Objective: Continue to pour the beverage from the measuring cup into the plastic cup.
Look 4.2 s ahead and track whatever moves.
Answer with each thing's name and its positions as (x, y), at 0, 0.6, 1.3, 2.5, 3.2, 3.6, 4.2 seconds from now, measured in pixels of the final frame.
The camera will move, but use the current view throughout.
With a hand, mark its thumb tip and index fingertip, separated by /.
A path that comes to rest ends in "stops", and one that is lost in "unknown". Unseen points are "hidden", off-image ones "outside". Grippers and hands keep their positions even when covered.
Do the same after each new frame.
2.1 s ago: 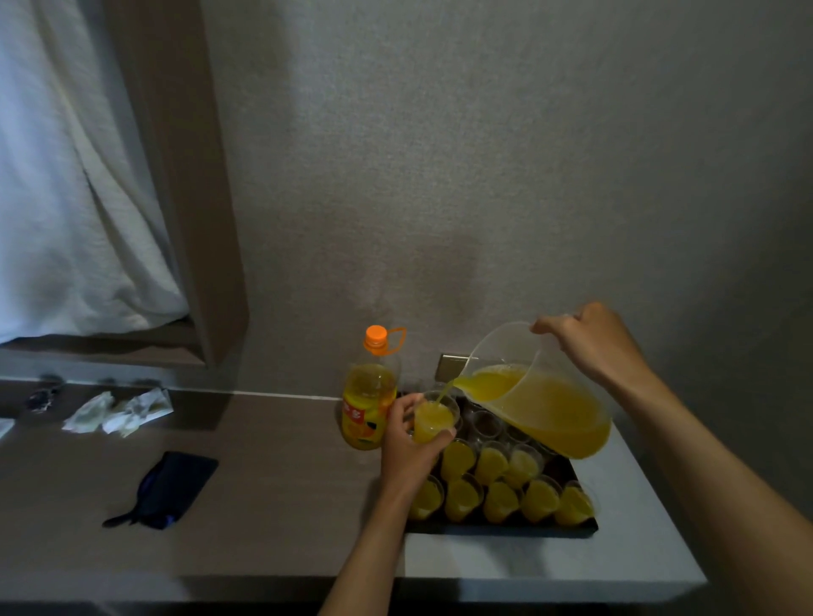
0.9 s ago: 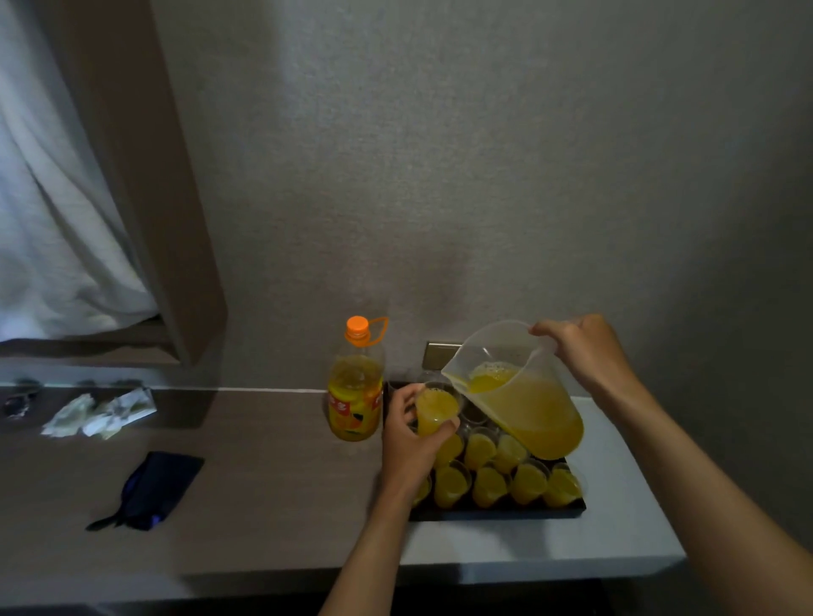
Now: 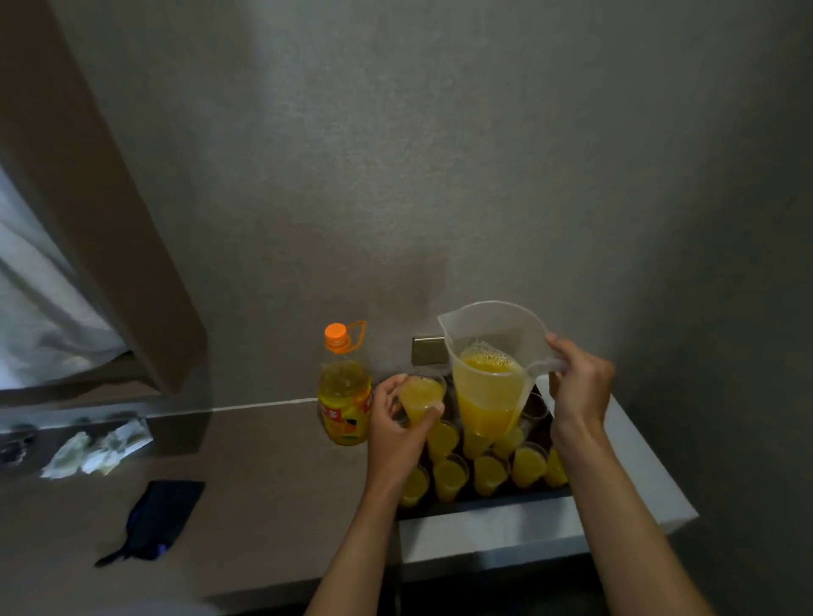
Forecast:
clear plastic measuring jug: (493, 370) (554, 340) (663, 349) (657, 343) (653, 345) (649, 350) (633, 348)
small clear plastic cup: (420, 395) (476, 357) (553, 386) (558, 418) (544, 434) stops
left hand: (438, 407)/(409, 378) (489, 371)/(467, 330) (561, 409)/(555, 373) (548, 425)/(570, 398) (533, 439)/(552, 416) (539, 444)/(554, 412) (537, 419)/(551, 406)
right hand: (548, 336)/(543, 359) (615, 322)/(617, 346) (729, 341)/(707, 358) (700, 340)/(695, 354) (696, 342)/(697, 357) (691, 347)/(694, 364) (679, 336)/(668, 373)

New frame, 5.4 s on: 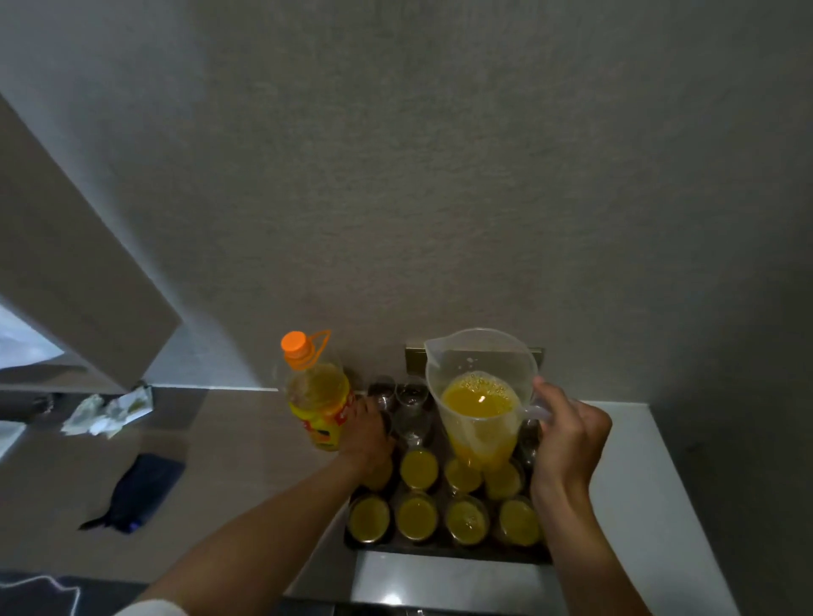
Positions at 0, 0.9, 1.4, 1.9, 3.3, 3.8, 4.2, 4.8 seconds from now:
clear plastic measuring jug: (480, 398) (440, 407) (406, 406) (374, 395) (377, 406) (394, 416) (393, 420) (389, 410)
small clear plastic cup: (380, 428) (377, 413) (295, 399) (227, 408) (213, 454) (211, 477) (238, 472) (255, 463)
left hand: (394, 434)/(368, 395) (401, 428)/(383, 394) (364, 402)/(324, 361) (329, 399)/(281, 359) (331, 425)/(302, 377) (339, 445)/(313, 391) (343, 449)/(323, 394) (348, 445)/(321, 400)
right hand: (538, 378)/(538, 424) (500, 387)/(489, 432) (467, 360)/(457, 408) (432, 325)/(424, 359) (372, 295)/(422, 346) (388, 308)/(426, 346) (382, 311)/(417, 348) (376, 303)/(412, 341)

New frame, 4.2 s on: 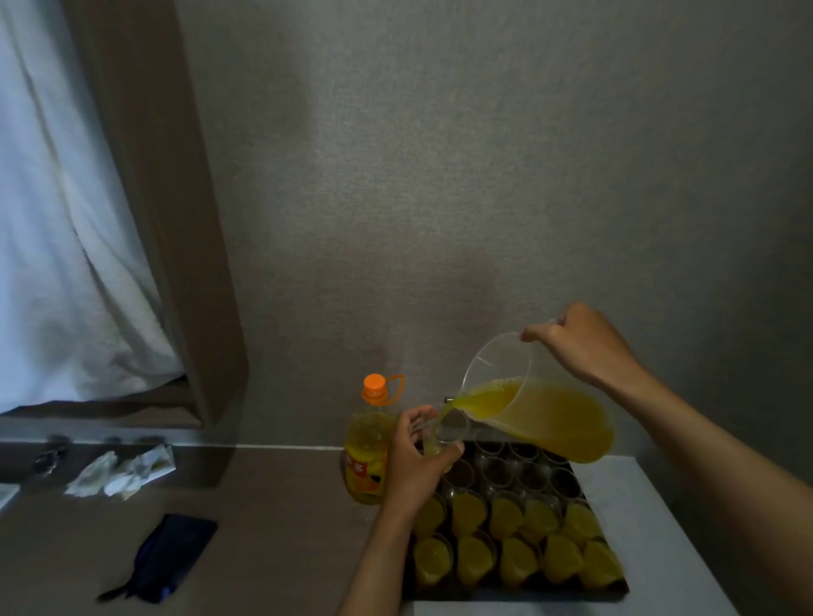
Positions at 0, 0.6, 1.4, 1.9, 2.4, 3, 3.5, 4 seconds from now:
clear plastic measuring jug: (533, 400) (531, 393) (527, 394) (533, 397) (539, 402) (545, 406) stops
small clear plastic cup: (442, 432) (434, 438) (431, 439) (433, 441) (438, 443) (443, 449) stops
left hand: (465, 447)/(436, 409) (454, 453)/(427, 418) (451, 452)/(424, 415) (452, 453)/(425, 418) (457, 457)/(429, 421) (461, 467)/(437, 429) stops
right hand: (518, 330)/(557, 346) (515, 325)/(553, 342) (515, 324)/(553, 340) (522, 328)/(559, 346) (523, 331)/(557, 352) (528, 334)/(565, 353) stops

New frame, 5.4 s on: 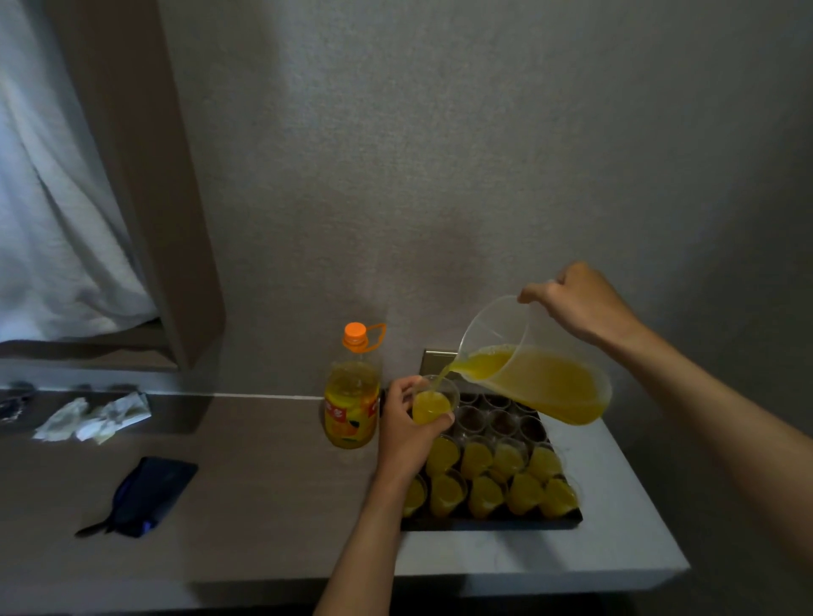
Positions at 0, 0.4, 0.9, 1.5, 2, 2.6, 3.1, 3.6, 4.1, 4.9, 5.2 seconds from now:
clear plastic measuring jug: (531, 363) (532, 368) (535, 367) (522, 366) (514, 366) (503, 368) (492, 370) (515, 375) (538, 384) (533, 390) (534, 390)
small clear plastic cup: (433, 401) (435, 405) (438, 404) (433, 402) (430, 400) (429, 396) (430, 384) (426, 382) (412, 393) (406, 411) (405, 416)
left hand: (450, 419)/(425, 384) (451, 424)/(425, 386) (457, 422)/(430, 385) (451, 420)/(424, 385) (447, 415)/(421, 382) (448, 410)/(419, 380) (448, 394)/(416, 368) (445, 394)/(415, 358) (424, 410)/(410, 377) (420, 427)/(403, 402) (415, 428)/(405, 409)
right hand: (519, 295)/(560, 303) (519, 299)/(561, 310) (523, 298)/(565, 309) (508, 298)/(542, 312) (501, 301)/(534, 315) (514, 307)/(534, 337) (530, 329)/(526, 352) (565, 355)/(561, 372) (587, 372)/(579, 385) (582, 380)/(572, 405) (581, 381)/(571, 401)

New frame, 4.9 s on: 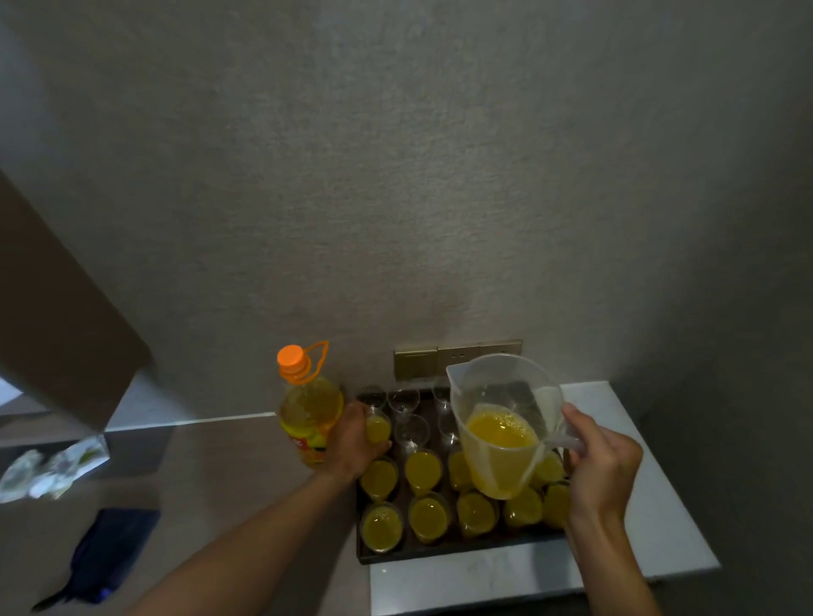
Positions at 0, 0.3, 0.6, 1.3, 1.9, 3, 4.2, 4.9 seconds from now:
clear plastic measuring jug: (504, 424) (506, 422) (508, 425) (512, 431) (521, 430) (497, 424) (510, 385) (535, 360)
small clear plastic cup: (412, 432) (412, 432) (412, 432) (412, 432) (417, 432) (399, 406) (399, 384) (410, 376)
left hand: (392, 445)/(372, 417) (389, 445)/(376, 423) (390, 445)/(378, 420) (387, 447)/(376, 422) (405, 442)/(427, 408) (417, 427)/(389, 379) (421, 399)/(386, 356) (436, 386)/(399, 344)
right hand: (568, 407)/(555, 444) (568, 405)/(553, 437) (569, 409)/(555, 439) (570, 414)/(554, 445) (581, 416)/(569, 450) (559, 397)/(548, 431) (551, 308)/(574, 351) (532, 271)/(601, 311)

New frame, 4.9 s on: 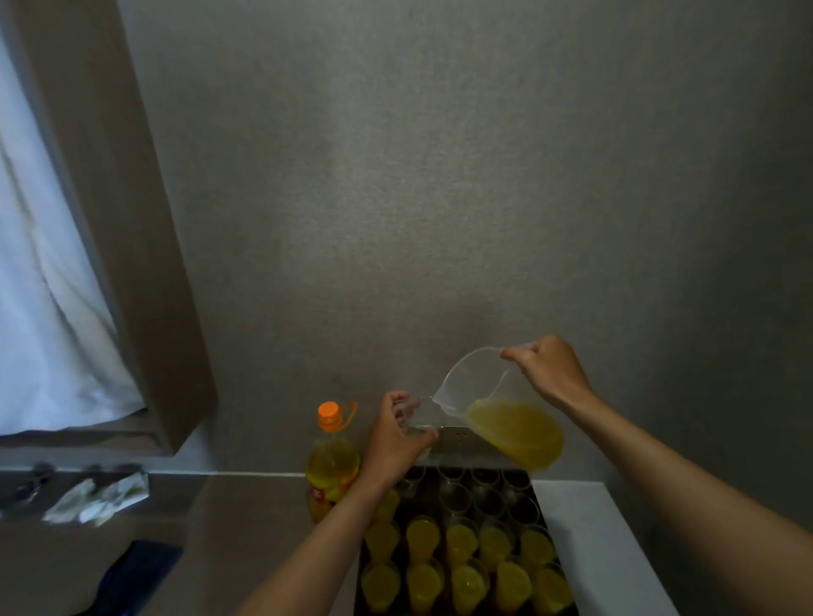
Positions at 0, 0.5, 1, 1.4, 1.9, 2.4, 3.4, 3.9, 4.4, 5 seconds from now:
clear plastic measuring jug: (502, 408) (506, 398) (509, 395) (503, 392) (499, 388) stops
small clear plastic cup: (418, 419) (422, 418) (426, 418) (420, 423) (416, 431) (412, 432) (413, 439) (415, 445) (414, 446) (413, 452)
left hand: (436, 432)/(412, 398) (439, 431)/(418, 397) (445, 429)/(424, 398) (438, 434)/(417, 404) (431, 441)/(413, 411) (427, 439)/(407, 408) (426, 447)/(409, 417) (429, 454)/(411, 423) (428, 454)/(410, 424) (427, 461)/(408, 429)
right hand: (501, 350)/(539, 374) (499, 341)/(527, 357) (491, 341)/(517, 351) (483, 339)/(508, 350) (480, 333)/(503, 346) (476, 330)/(500, 343) (476, 327)/(499, 341) (479, 331)/(504, 341) (477, 331)/(499, 344) (473, 332)/(497, 345)

